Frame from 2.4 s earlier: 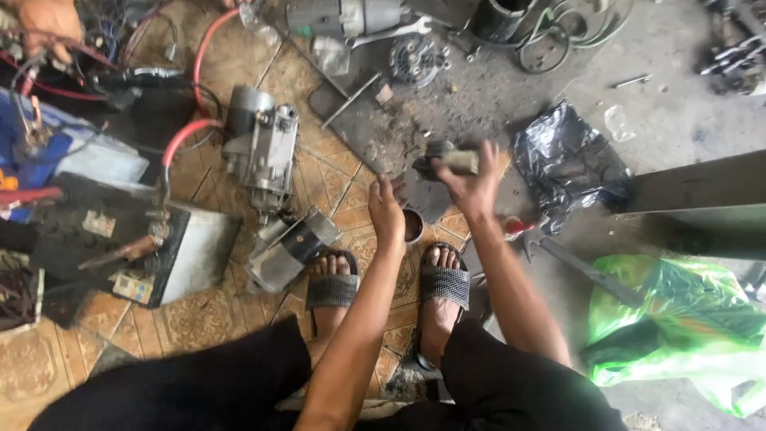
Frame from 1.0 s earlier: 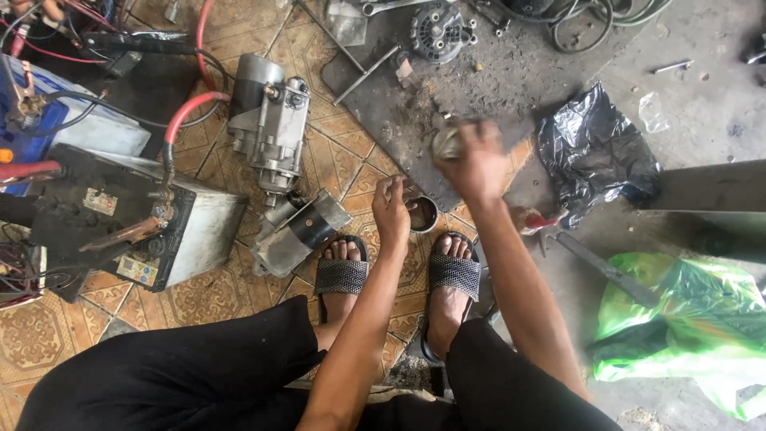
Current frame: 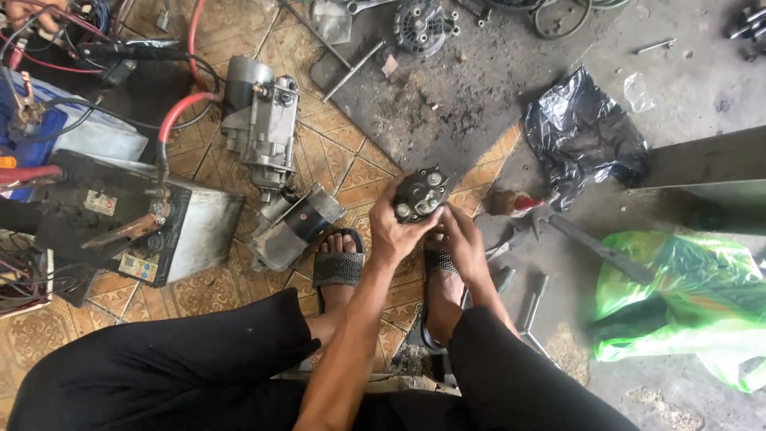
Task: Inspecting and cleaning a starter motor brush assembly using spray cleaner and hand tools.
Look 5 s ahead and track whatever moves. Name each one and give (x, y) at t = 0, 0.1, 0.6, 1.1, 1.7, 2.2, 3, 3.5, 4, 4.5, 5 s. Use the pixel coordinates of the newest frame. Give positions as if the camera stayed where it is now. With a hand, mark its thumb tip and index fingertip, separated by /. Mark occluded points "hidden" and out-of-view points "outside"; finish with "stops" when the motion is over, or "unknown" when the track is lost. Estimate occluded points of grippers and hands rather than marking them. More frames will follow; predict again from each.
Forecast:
black-handled screwdriver: (502, 284) (502, 284) (502, 284) (499, 287) (534, 252) (474, 197) (461, 191) (450, 192) (441, 210) (442, 208) (431, 218)
left hand: (445, 208)/(412, 173) (433, 210)/(401, 178) (428, 219)/(409, 187) (431, 225)/(414, 182) (432, 220)/(411, 178) stops
right hand: (435, 209)/(432, 204) (460, 242)/(461, 229) (521, 282)/(525, 283) (497, 276)/(515, 274) (541, 241)/(566, 224) (478, 194)/(507, 155) (458, 190)/(488, 152) (461, 199)/(471, 149) (448, 191)/(451, 164) (450, 199)/(434, 164) (442, 198)/(430, 168)

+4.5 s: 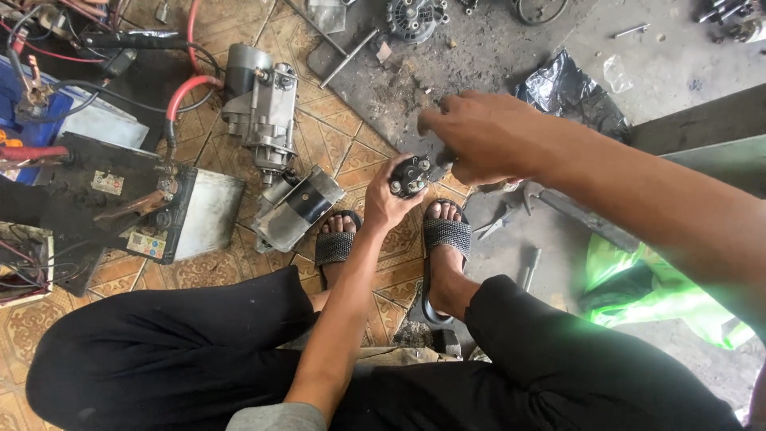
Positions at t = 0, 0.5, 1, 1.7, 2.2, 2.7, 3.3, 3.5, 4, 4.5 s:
solenoid with black terminal cap: (410, 177) (411, 178) (409, 175) (408, 176) (399, 180) (399, 180) (396, 181) (395, 186) (399, 177) (399, 178)
black-handled screwdriver: (443, 159) (434, 164) (430, 157) (431, 161) (401, 157) (398, 156) hidden hidden hidden hidden
left hand: (426, 191)/(410, 158) (427, 192)/(411, 158) (424, 191)/(409, 156) (423, 193)/(408, 157) (427, 187)/(391, 162) stops
right hand: (450, 157)/(434, 127) (443, 151)/(430, 129) (441, 144)/(440, 129) (438, 151)/(454, 144) (399, 163)/(414, 145) (396, 163)/(411, 145) (385, 157)/(387, 137) (372, 167)/(365, 121) (407, 155)/(370, 129) (384, 149)/(375, 123)

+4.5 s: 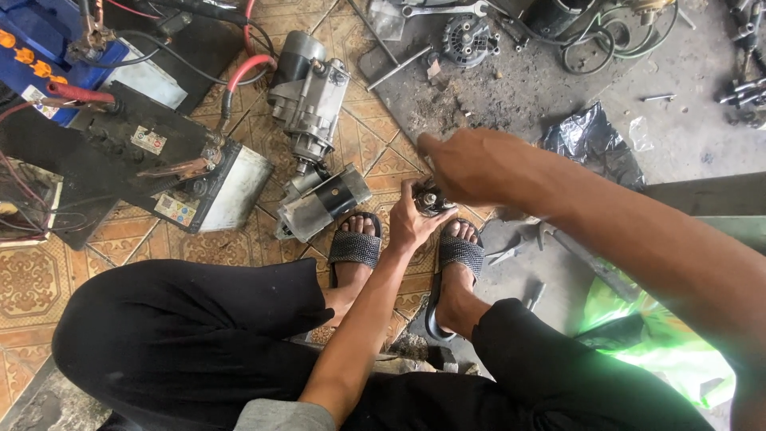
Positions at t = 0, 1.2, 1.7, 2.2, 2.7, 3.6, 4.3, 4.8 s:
black-handled screwdriver: hidden hidden hidden hidden (468, 182) (455, 194) hidden hidden
right hand: (439, 172)/(432, 144) (445, 164)/(440, 145) (448, 176)/(431, 143) (449, 173)/(433, 142) (464, 198)/(484, 192) (452, 207)/(470, 198) (446, 204)/(442, 178) (465, 206)/(443, 166)

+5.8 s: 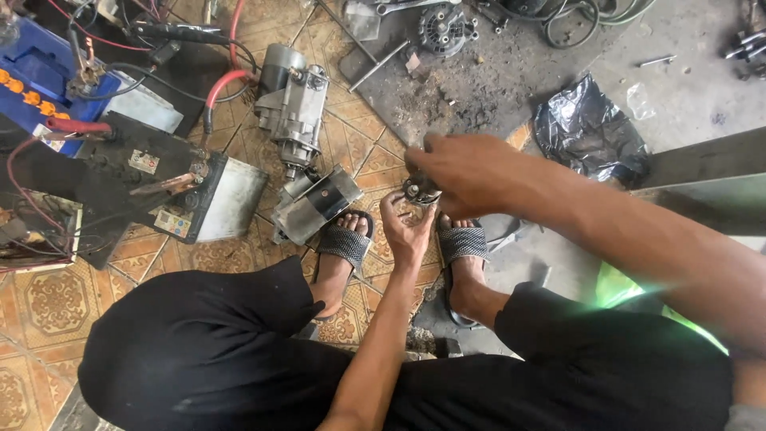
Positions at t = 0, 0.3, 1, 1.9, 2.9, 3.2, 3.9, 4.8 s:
left hand: (436, 207)/(403, 193) (434, 200)/(404, 175) (429, 205)/(406, 172) (435, 197)/(420, 172) (448, 206)/(430, 170) stops
right hand: (453, 185)/(421, 158) (428, 186)/(414, 164) (425, 186)/(412, 169) (424, 203)/(412, 173) (449, 160)/(470, 150) (448, 158)/(469, 151) (457, 153)/(473, 145) (462, 151)/(442, 128)

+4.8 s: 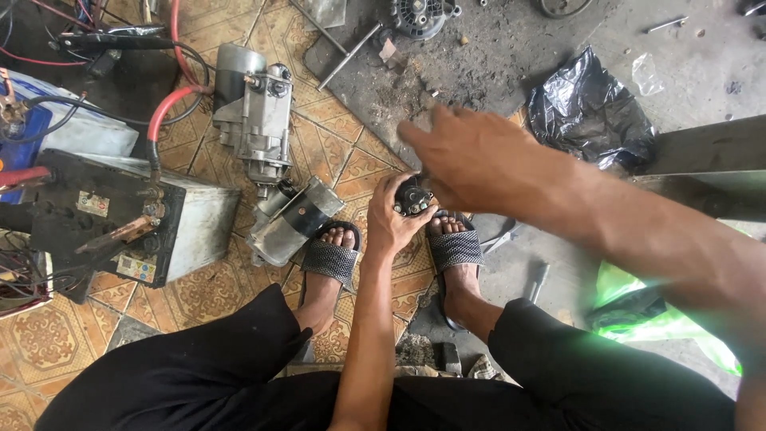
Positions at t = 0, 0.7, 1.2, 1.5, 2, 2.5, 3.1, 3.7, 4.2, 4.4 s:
solenoid with black terminal cap: (413, 198) (414, 196) (414, 196) (413, 196) (416, 196) (413, 193) (417, 187) (420, 184) (421, 183) (417, 178)
black-handled screwdriver: hidden hidden hidden hidden hidden hidden (431, 156) (437, 164) (437, 171) (421, 167)
right hand: (444, 169)/(421, 142) (426, 155)/(409, 126) (451, 161)/(413, 133) (431, 170)/(415, 138) (454, 161)/(417, 144) (417, 160)/(430, 144) (439, 162)/(423, 127) (449, 131)/(455, 125) (446, 148)/(442, 124) (408, 165)/(426, 138)

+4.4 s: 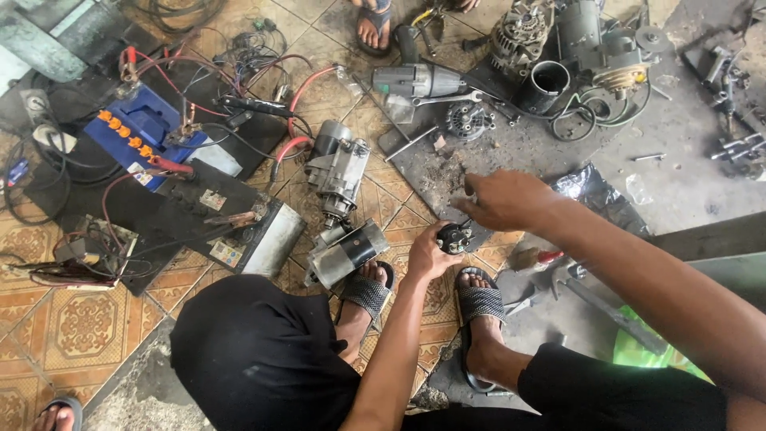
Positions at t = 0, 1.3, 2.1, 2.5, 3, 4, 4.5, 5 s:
black-handled screwdriver: (472, 208) (485, 212) (486, 210) (485, 209) (486, 209) (486, 208) (493, 207) (499, 206)
right hand: (464, 202)/(476, 192) (492, 195)/(494, 186) (492, 193)/(494, 183) (481, 197)/(491, 191) (493, 202)/(485, 181) (488, 188)/(491, 189) (499, 210)/(483, 182) (506, 207)/(500, 180)

